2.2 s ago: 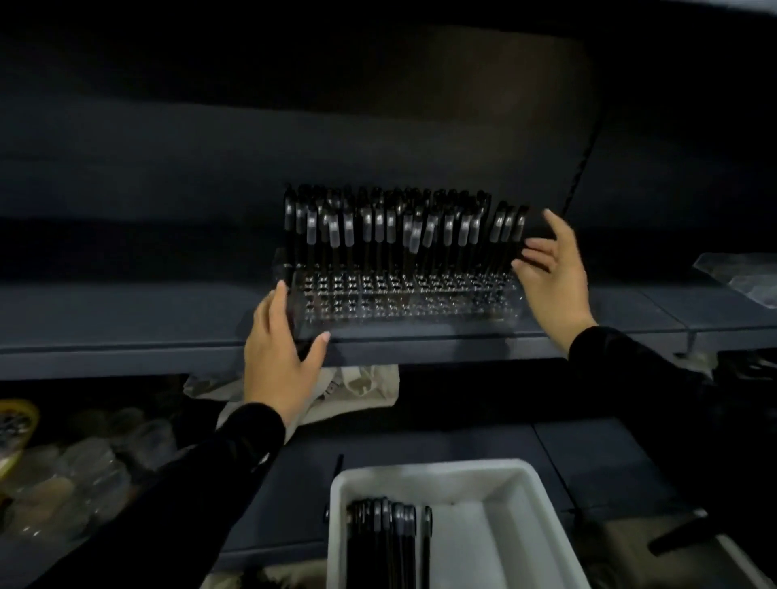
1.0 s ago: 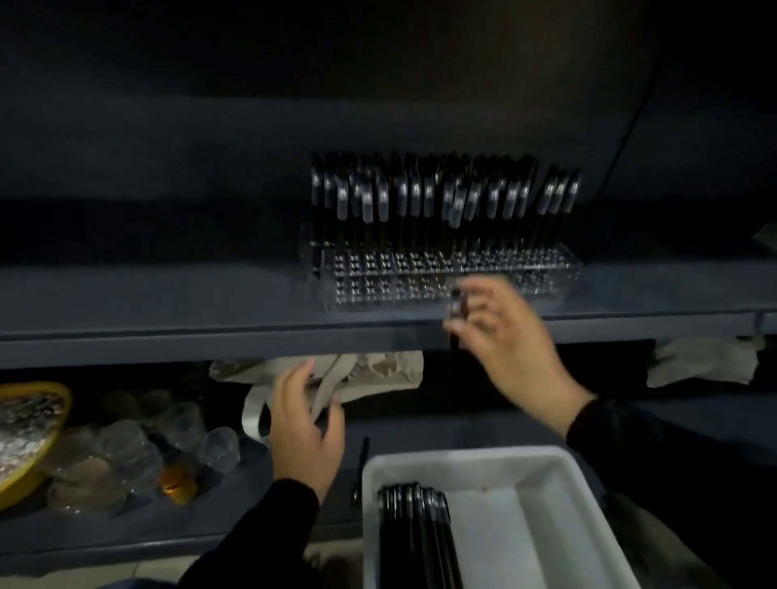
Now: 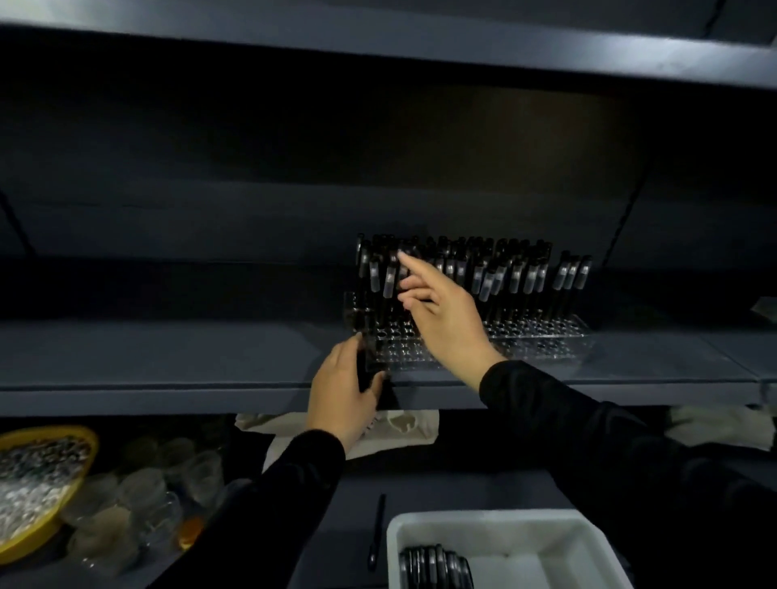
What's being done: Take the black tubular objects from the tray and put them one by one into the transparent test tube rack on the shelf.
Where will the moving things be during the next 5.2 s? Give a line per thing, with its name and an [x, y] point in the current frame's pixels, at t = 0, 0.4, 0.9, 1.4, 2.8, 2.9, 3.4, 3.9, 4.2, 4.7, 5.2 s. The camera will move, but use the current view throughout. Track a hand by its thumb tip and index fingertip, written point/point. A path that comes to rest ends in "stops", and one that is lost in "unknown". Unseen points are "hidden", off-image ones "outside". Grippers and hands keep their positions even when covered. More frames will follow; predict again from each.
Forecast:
black pen with clear cap: hidden outside outside [466, 394] [400, 301] stops
black pen with clear cap: hidden hidden hidden hidden outside outside [495, 532] [431, 278] [417, 288] [412, 306] [411, 304]
left hand: [381, 368]/[362, 328] [407, 549]/[381, 494] [403, 567]/[376, 513] [371, 401]/[347, 367] [406, 586]/[378, 519] outside/[376, 520] [409, 495]/[385, 448] [395, 359]/[365, 307] [392, 354]/[361, 306] [388, 363]/[357, 315] [415, 569]/[392, 509]
right hand: [404, 299]/[393, 255] [508, 523]/[500, 508] [470, 570]/[466, 563] [465, 378]/[467, 349] outside/[463, 584] outside/[459, 582] [485, 508]/[483, 462] [429, 254]/[427, 224] [416, 264]/[413, 235] [419, 293]/[414, 254] [511, 538]/[508, 512]

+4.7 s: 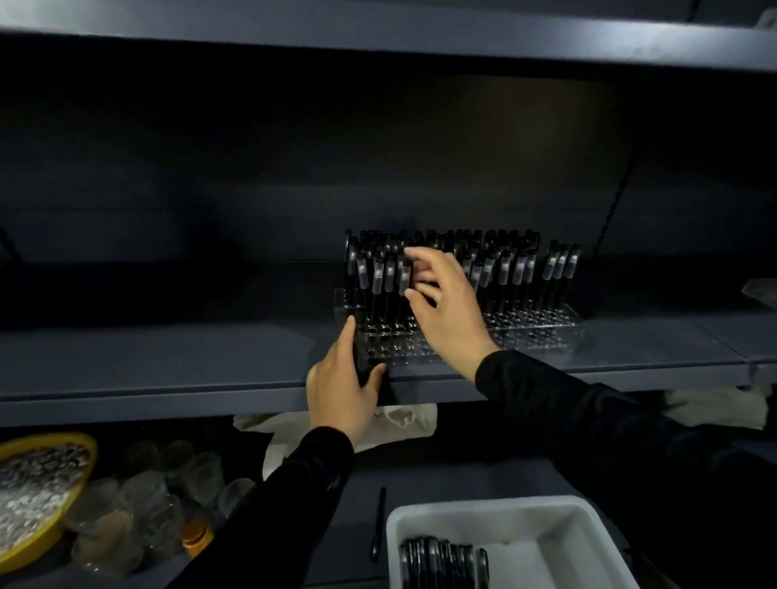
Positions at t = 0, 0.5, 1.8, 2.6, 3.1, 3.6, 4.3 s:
black pen with clear cap: [483, 570] [483, 570] [442, 272] [411, 298] stops
black pen with clear cap: hidden hidden hidden hidden outside outside [482, 544]
left hand: [381, 360]/[347, 313] [415, 560]/[390, 503] [383, 352]/[349, 306] [376, 353]/[352, 308] [405, 543]/[376, 499] [399, 565]/[376, 523] [392, 521]/[379, 479]
right hand: [407, 289]/[401, 250] [508, 526]/[505, 501] [437, 248]/[438, 217] [414, 283]/[397, 249] [490, 474]/[481, 457] [476, 569]/[468, 572] [473, 516]/[466, 493]

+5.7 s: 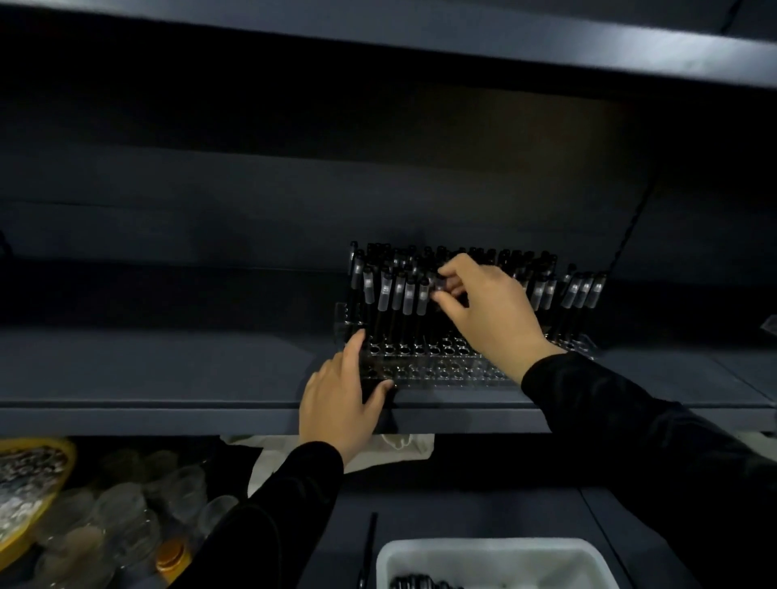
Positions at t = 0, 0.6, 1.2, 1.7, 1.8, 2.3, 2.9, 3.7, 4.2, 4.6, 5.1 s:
black pen with clear cap: hidden outside outside [504, 573] [511, 504] [478, 287] [453, 317] stops
black pen with clear cap: hidden hidden hidden hidden hidden hidden hidden outside outside [491, 558] [514, 301]
left hand: [388, 372]/[355, 320] [414, 588]/[372, 524] outside/[359, 566] [391, 559]/[371, 508] [386, 505]/[375, 461] [389, 374]/[370, 325] [387, 373]/[370, 325] [405, 587]/[375, 522] outside/[369, 539] [409, 552]/[387, 491] [388, 384]/[348, 332]
right hand: [436, 292]/[438, 269] [506, 473]/[494, 465] outside [489, 530]/[477, 501] [496, 463]/[489, 435] [478, 258]/[477, 229] [454, 293]/[443, 265] [498, 544]/[492, 535] outside [479, 523]/[486, 515] [511, 263]/[535, 241]

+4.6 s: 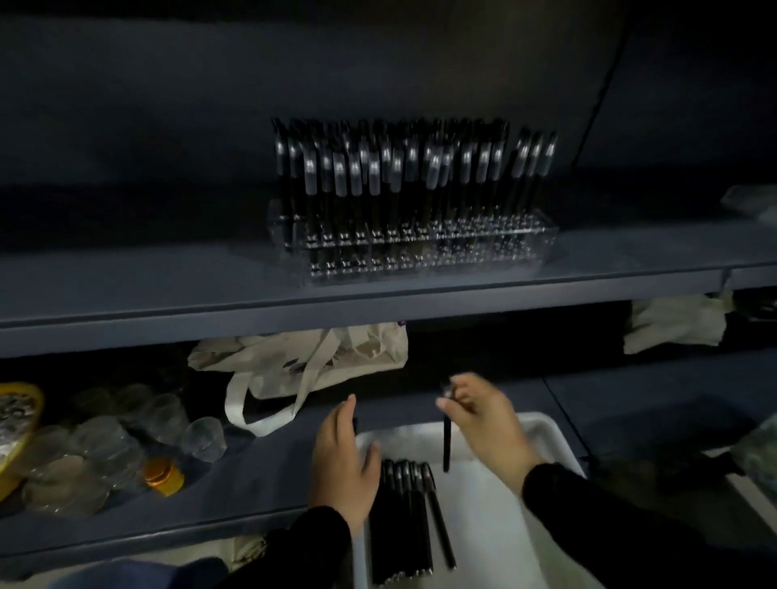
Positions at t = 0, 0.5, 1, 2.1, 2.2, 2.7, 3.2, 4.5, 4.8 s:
black pen with clear cap: [447, 427] [445, 146] [420, 187] [407, 199] stops
black pen with clear cap: [441, 516] [441, 516] [441, 516] [441, 516] [441, 516] [455, 506] [505, 166] [443, 196] [443, 196]
left hand: [373, 434]/[349, 385] [331, 275]/[280, 222] [326, 260]/[292, 221] [370, 454]/[339, 412] [378, 467]/[346, 423] [372, 455]/[346, 411] [329, 255]/[295, 215] [374, 479]/[351, 430] [362, 485]/[349, 429]
right hand: [438, 403]/[443, 393] [445, 110]/[470, 75] [416, 159]/[418, 130] [459, 447]/[454, 447] [445, 485]/[439, 479] [438, 481]/[430, 466] [500, 154]/[530, 84] [418, 492]/[418, 483] [418, 500]/[417, 499]

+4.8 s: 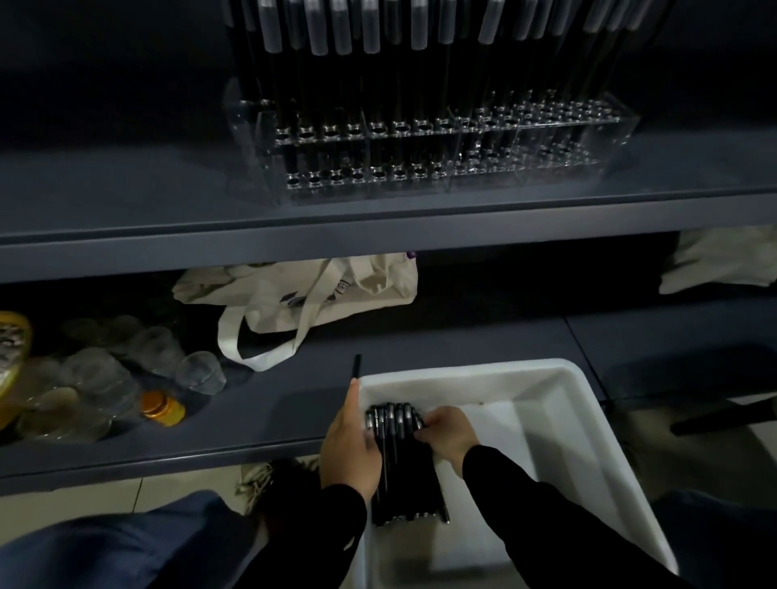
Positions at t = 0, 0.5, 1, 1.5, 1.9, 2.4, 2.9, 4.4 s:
black pen with clear cap: [432, 468] [468, 384] outside outside outside [501, 55] stops
black pen with clear cap: hidden hidden hidden hidden hidden [432, 469] [429, 461] [542, 36]
left hand: [362, 429]/[349, 372] [378, 390]/[343, 342] [314, 175]/[275, 111] [311, 173]/[274, 112] [311, 173]/[274, 111] [368, 390]/[345, 340] [365, 420]/[342, 384] [311, 186]/[269, 128]
right hand: [423, 442]/[421, 443] [459, 355]/[457, 325] outside outside outside [509, 270]/[519, 245] [428, 430]/[426, 423] [535, 8]/outside

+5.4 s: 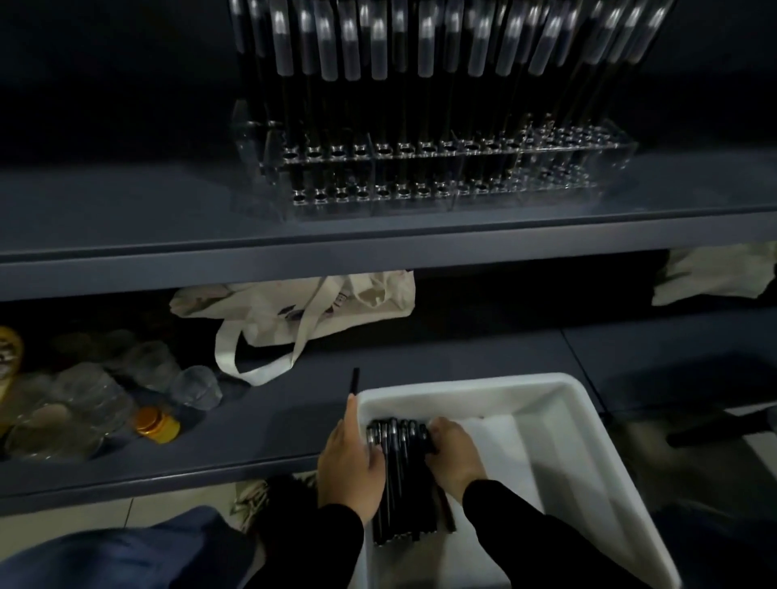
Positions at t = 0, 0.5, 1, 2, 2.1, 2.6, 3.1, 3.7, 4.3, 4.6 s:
black pen with clear cap: [441, 479] [475, 427] [616, 30] [551, 87] stops
black pen with clear cap: hidden hidden hidden hidden [426, 477] [428, 473] [436, 465] outside outside outside
left hand: [373, 439]/[345, 386] [374, 400]/[369, 349] [333, 188]/[276, 128] [331, 232]/[260, 147] [332, 290]/[295, 225] [367, 454]/[348, 413] [371, 435]/[338, 400] [311, 218]/[263, 159] [310, 204]/[275, 140] [309, 202]/[274, 138]
right hand: [431, 450]/[426, 445] [467, 407]/[452, 384] outside [588, 73]/outside [593, 138]/[618, 41] [429, 444]/[423, 434] [418, 424]/[416, 422] [677, 69]/[724, 44] outside outside

